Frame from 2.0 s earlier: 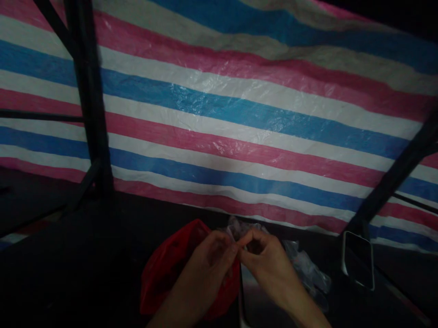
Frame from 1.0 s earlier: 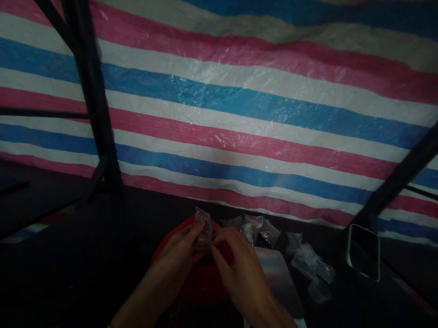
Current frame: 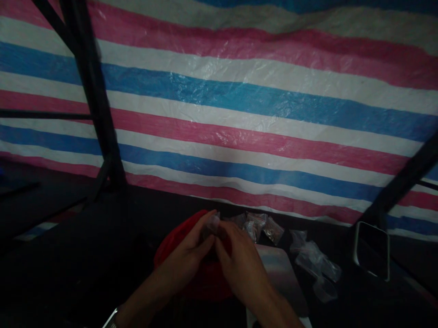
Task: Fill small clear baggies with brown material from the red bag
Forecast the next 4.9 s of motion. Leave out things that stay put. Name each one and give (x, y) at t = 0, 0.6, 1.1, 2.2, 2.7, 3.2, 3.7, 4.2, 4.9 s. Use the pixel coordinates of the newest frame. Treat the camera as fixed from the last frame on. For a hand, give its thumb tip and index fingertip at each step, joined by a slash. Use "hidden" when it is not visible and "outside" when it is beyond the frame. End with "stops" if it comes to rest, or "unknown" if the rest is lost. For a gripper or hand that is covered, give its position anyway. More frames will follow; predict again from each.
small clear baggie: (211, 225) (202, 228) (199, 227) hidden hidden hidden hidden hidden hidden
small clear baggie: (273, 231) (273, 231) (273, 231) (273, 231) (273, 227) (271, 223) (229, 212) (224, 225) (199, 234)
left hand: (218, 228)/(216, 212) (203, 236)/(206, 213) (199, 242)/(206, 212) (206, 227)/(205, 215) (206, 226)/(208, 216) (209, 226)/(215, 217) (228, 224)/(228, 219) (226, 226)/(227, 232) unknown
right hand: (218, 239)/(209, 223) (222, 252)/(210, 246) (225, 245)/(214, 234) (322, 240)/(320, 222) (269, 224)/(272, 217) (269, 210)/(271, 205) (228, 233)/(216, 229) (226, 233)/(223, 227) (221, 233)/(213, 231)

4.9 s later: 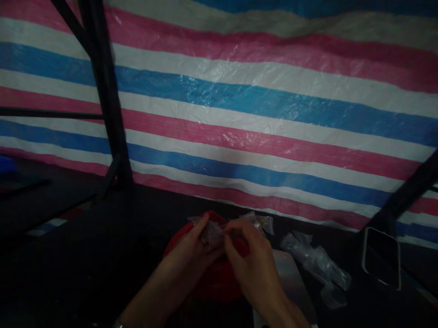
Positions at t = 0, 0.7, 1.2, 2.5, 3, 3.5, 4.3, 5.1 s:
small clear baggie: (209, 233) (211, 224) (208, 223) (213, 227) (221, 217) (315, 233) hidden hidden
small clear baggie: (260, 229) (260, 229) (260, 229) (260, 229) (260, 229) (260, 229) (246, 231) (221, 223)
right hand: (229, 234)/(221, 231) (221, 271)/(222, 277) (226, 259)/(228, 270) (229, 253)/(222, 234) (225, 220)/(223, 219) (323, 246)/(306, 223) (252, 227)/(251, 221) (222, 226)/(224, 233)

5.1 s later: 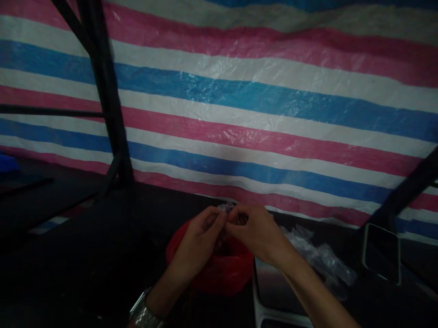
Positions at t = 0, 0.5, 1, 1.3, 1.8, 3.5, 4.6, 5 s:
small clear baggie: (226, 210) (220, 203) (222, 190) (217, 205) (218, 203) (309, 203) hidden hidden
small clear baggie: hidden hidden hidden hidden (255, 219) (255, 219) (220, 211) (221, 221)
left hand: (230, 210)/(229, 221) (222, 210)/(221, 223) (206, 198)/(217, 225) (215, 201)/(214, 211) (216, 210)/(212, 206) (234, 211)/(221, 207) (231, 214)/(229, 227) (227, 220)/(220, 237)
right hand: (224, 222)/(226, 229) (223, 213)/(223, 219) (224, 209)/(223, 215) (228, 229)/(223, 231) (246, 238)/(240, 241) (299, 212)/(289, 206) (229, 222)/(229, 221) (224, 223)/(226, 226)

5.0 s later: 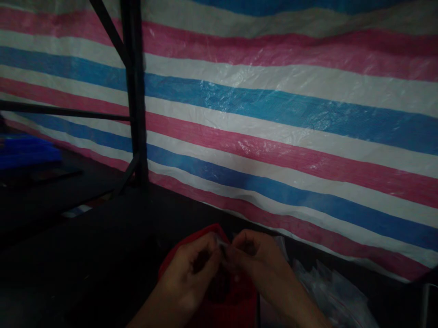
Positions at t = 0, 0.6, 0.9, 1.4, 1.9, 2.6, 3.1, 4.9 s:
small clear baggie: (223, 248) (209, 249) (203, 236) (214, 244) (216, 248) (219, 257) (218, 256) hidden
left hand: (230, 251)/(219, 270) (215, 224)/(210, 229) (220, 228)/(209, 225) (229, 241)/(225, 227) (231, 256)/(222, 215) (228, 275)/(226, 219) (219, 258)/(227, 236) (223, 235)/(224, 221)
right hand: (227, 250)/(229, 255) (229, 264)/(222, 267) (239, 306)/(228, 315) (245, 294)/(237, 302) (251, 295)/(236, 305) (233, 252)/(223, 257) (229, 244)/(224, 246) (279, 228)/(279, 222)

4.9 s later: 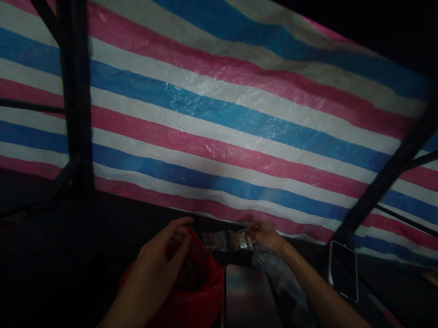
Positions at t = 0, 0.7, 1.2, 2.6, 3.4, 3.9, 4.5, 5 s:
small clear baggie: (240, 240) (186, 222) (190, 222) (178, 235) (174, 240) (192, 244) (260, 219) hidden
left hand: (191, 234)/(192, 222) (195, 227)/(194, 228) (200, 226)/(203, 227) (185, 223)/(185, 227) (179, 237)/(183, 222) unknown
right hand: (242, 221)/(242, 217) (190, 238)/(182, 216) (198, 240)/(189, 211) (205, 257)/(187, 250) (218, 265)/(200, 268) (208, 233)/(195, 244) (256, 222)/(253, 217) (224, 240)/(227, 234)

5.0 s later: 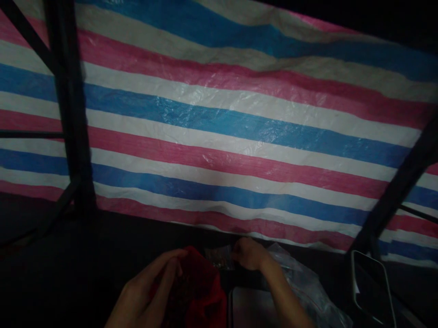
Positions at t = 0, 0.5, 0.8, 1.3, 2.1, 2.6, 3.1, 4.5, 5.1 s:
small clear baggie: (220, 258) (217, 253) (195, 253) (183, 263) (167, 255) (172, 261) (173, 261) (183, 279) (193, 258)
left hand: (182, 258)/(187, 254) (215, 257)/(212, 271) (204, 255)/(198, 277) (198, 264)/(193, 277) (181, 252)/(180, 243) (184, 261)/(185, 237) (185, 262)/(189, 236) (194, 265)/(201, 261) (188, 265)/(189, 266)
right hand: (229, 257)/(232, 249) (218, 256)/(215, 259) (199, 272)/(198, 274) (200, 264)/(195, 268) (198, 306)/(183, 301) (229, 310)/outside (214, 274)/(199, 291) (195, 255)/(190, 243) (204, 241)/(197, 249)

